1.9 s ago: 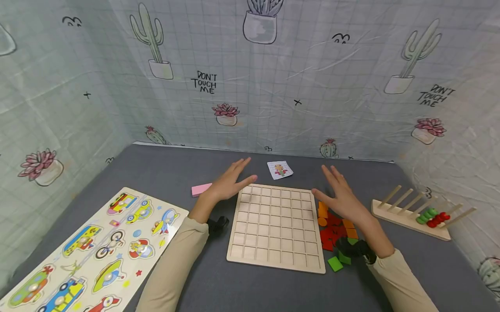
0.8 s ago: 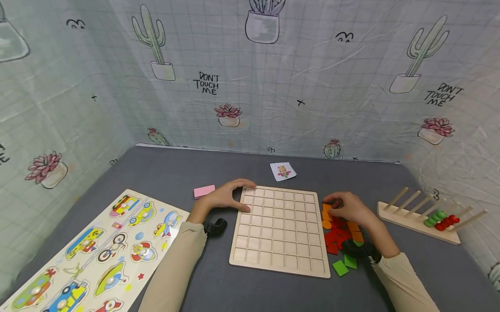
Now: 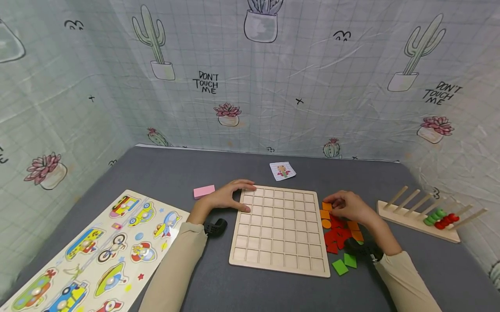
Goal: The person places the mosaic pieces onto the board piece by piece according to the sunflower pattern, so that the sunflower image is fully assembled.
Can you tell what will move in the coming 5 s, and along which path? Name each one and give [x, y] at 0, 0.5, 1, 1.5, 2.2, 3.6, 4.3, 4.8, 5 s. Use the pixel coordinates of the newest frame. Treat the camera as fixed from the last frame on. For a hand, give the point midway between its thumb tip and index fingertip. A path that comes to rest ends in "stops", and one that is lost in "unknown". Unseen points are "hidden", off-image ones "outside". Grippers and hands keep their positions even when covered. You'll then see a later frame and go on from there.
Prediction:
orange square tile: [327, 206] [328, 203] [318, 201] [296, 204] [280, 204] stops
right hand: [326, 209] [327, 206] [317, 203] [295, 206] [278, 205] [297, 205] [326, 216] [331, 219] [332, 216]

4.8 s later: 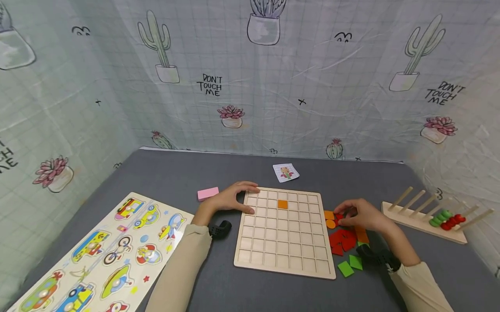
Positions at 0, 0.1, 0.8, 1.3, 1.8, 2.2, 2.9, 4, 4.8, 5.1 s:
red triangle tile: [339, 217] [339, 216] [338, 213] [337, 213] [336, 212] [337, 212] [331, 206] [296, 204] [292, 206] [292, 206]
right hand: [336, 219] [336, 217] [334, 215] [333, 215] [333, 215] [334, 215] [328, 210] [293, 207] [291, 206] [294, 203]

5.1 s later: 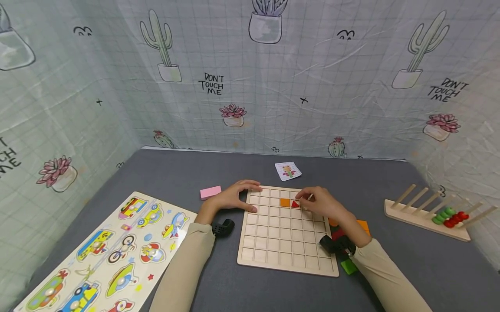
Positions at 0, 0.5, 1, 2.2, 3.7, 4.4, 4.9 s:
red triangle tile: hidden hidden hidden [344, 215] [308, 206] [278, 199] [272, 198]
right hand: [297, 201] [313, 205] [329, 217] [338, 221] [303, 209] [273, 201] [269, 201]

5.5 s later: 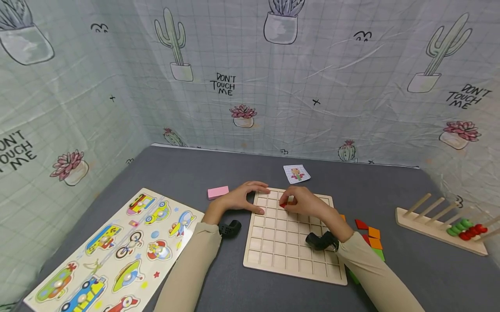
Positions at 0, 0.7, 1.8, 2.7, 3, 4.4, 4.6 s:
orange round tile: hidden hidden hidden [343, 226] [343, 224] [299, 220] [297, 219]
right hand: [281, 208] [287, 209] [335, 226] [339, 229] [339, 226] [296, 223] [294, 222]

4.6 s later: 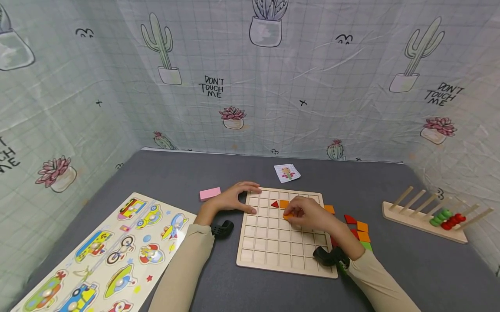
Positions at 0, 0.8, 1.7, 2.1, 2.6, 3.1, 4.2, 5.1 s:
orange square tile: [329, 209] [329, 209] hidden hidden [330, 210] [330, 209] [313, 211] [299, 216]
right hand: [285, 219] [282, 216] [296, 217] [312, 210] [326, 211] [328, 211] [312, 214] [298, 218]

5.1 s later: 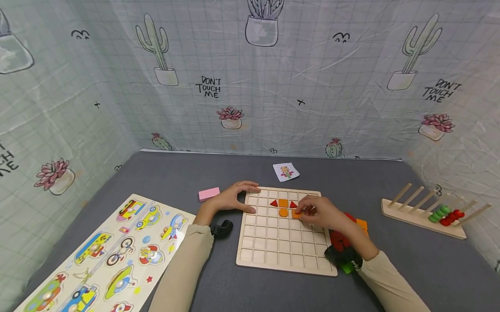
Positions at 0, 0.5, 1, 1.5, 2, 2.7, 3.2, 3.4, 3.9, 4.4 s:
orange square tile: [362, 224] [362, 224] [362, 224] [362, 224] [362, 224] [355, 221] [348, 217] [347, 218] [347, 218] [330, 212]
red diamond tile: [350, 217] [350, 217] [350, 217] [350, 217] [350, 217] [346, 215] [339, 214] [337, 214] [337, 214] hidden
right hand: [297, 217] [295, 217] [306, 212] [331, 212] [351, 219] [352, 222] [346, 220] [345, 220] [344, 221] [329, 214]

